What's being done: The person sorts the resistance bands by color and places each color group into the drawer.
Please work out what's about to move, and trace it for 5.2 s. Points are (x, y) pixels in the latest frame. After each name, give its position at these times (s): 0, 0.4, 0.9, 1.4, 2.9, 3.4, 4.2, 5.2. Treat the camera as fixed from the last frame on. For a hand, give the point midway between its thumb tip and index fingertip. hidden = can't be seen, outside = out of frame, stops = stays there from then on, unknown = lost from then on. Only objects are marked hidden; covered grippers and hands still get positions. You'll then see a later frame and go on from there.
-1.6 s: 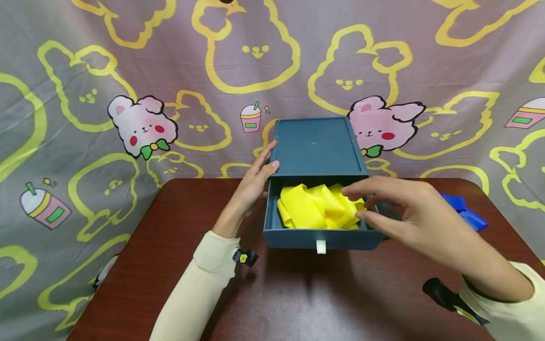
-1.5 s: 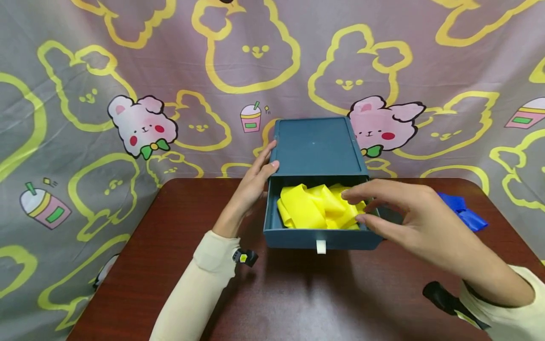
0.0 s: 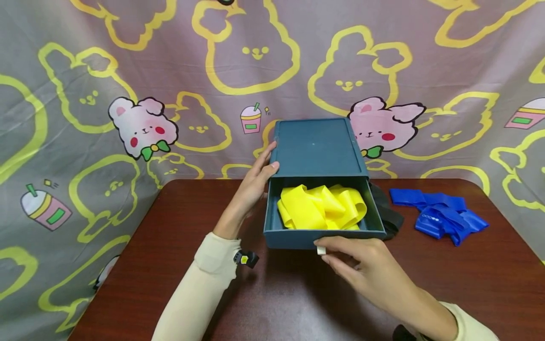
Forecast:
teal plastic drawer with white tab: (323, 236) (321, 217) (318, 194) (317, 187) stops
teal plastic drawer with white tab: hidden hidden hidden (313, 209) (314, 210) (314, 211) (317, 234) (319, 252)
right hand: (318, 253) (315, 233) (313, 205) (312, 196) (313, 217) (310, 218) (311, 248) (312, 271)

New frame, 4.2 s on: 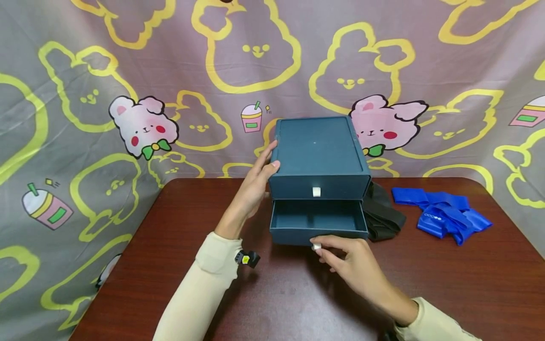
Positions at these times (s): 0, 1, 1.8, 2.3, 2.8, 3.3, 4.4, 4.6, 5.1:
teal plastic drawer with white tab: (318, 233) (320, 252) stops
right hand: (312, 247) (312, 270) (337, 258) (378, 219) (397, 208) (398, 214) (393, 214) (394, 207) (399, 193)

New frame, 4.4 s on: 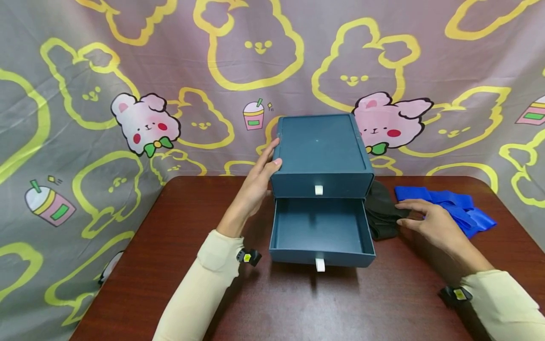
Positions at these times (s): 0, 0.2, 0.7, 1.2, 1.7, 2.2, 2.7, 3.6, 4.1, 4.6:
black resistance band: (386, 209) (387, 206) (391, 199) (399, 191) (403, 187) (375, 196) (314, 216) (310, 230) (318, 234) (324, 235)
right hand: (396, 213) (397, 206) (402, 192) (416, 184) (421, 184) (393, 196) (321, 213) (322, 229) (336, 235) (350, 225)

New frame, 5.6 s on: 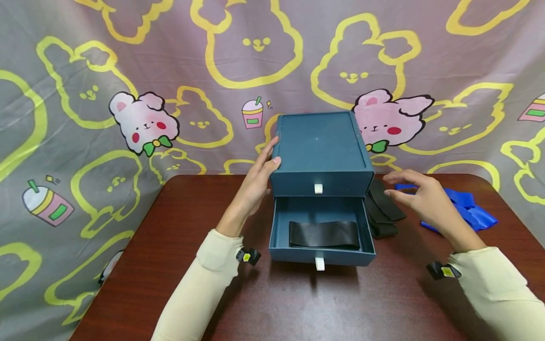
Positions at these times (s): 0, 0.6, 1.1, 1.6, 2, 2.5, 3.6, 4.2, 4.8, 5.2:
black resistance band: (383, 206) (383, 206) (383, 206) (383, 203) (384, 202) (384, 197) (417, 193) (385, 199) (318, 216) (297, 212)
right hand: (385, 186) (375, 179) (374, 180) (372, 182) (375, 180) (385, 176) (426, 163) (397, 169) (315, 189) (296, 191)

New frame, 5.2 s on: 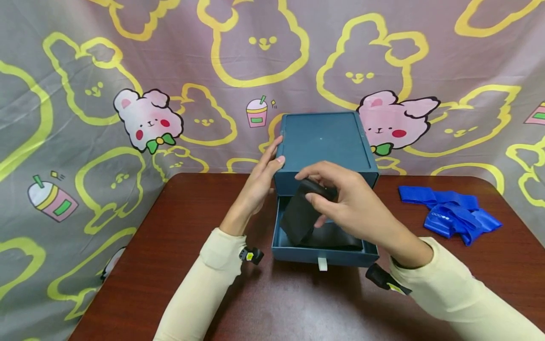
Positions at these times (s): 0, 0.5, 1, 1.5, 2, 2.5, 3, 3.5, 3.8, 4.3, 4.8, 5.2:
black resistance band: (303, 212) (300, 216) (319, 222) (325, 224) stops
black resistance band: (386, 222) (386, 222) (386, 222) (386, 222) (386, 222) (386, 222) (386, 222) (386, 222) (386, 220) (383, 217) (389, 214) (399, 218)
right hand: (301, 190) (302, 197) (328, 208) (346, 209) (366, 204) (382, 203) (386, 208) (382, 223) (380, 227) (382, 224) (394, 207) (405, 197)

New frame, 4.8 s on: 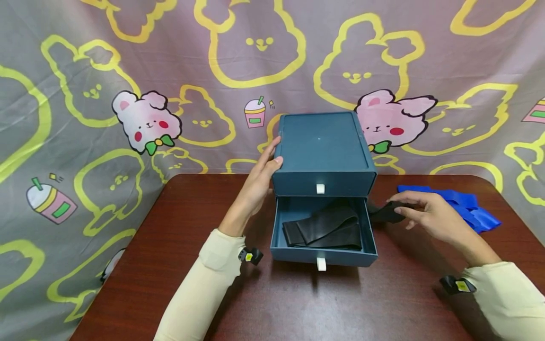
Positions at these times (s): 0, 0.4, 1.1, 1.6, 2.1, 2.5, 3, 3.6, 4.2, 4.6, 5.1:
black resistance band: (386, 213) (395, 216) (403, 206) (363, 203) (305, 218) (309, 224) (316, 228) stops
right hand: (393, 206) (403, 196) (411, 181) (373, 176) (309, 196) (319, 205) (334, 213) (347, 215) (341, 250) (331, 268) (318, 271)

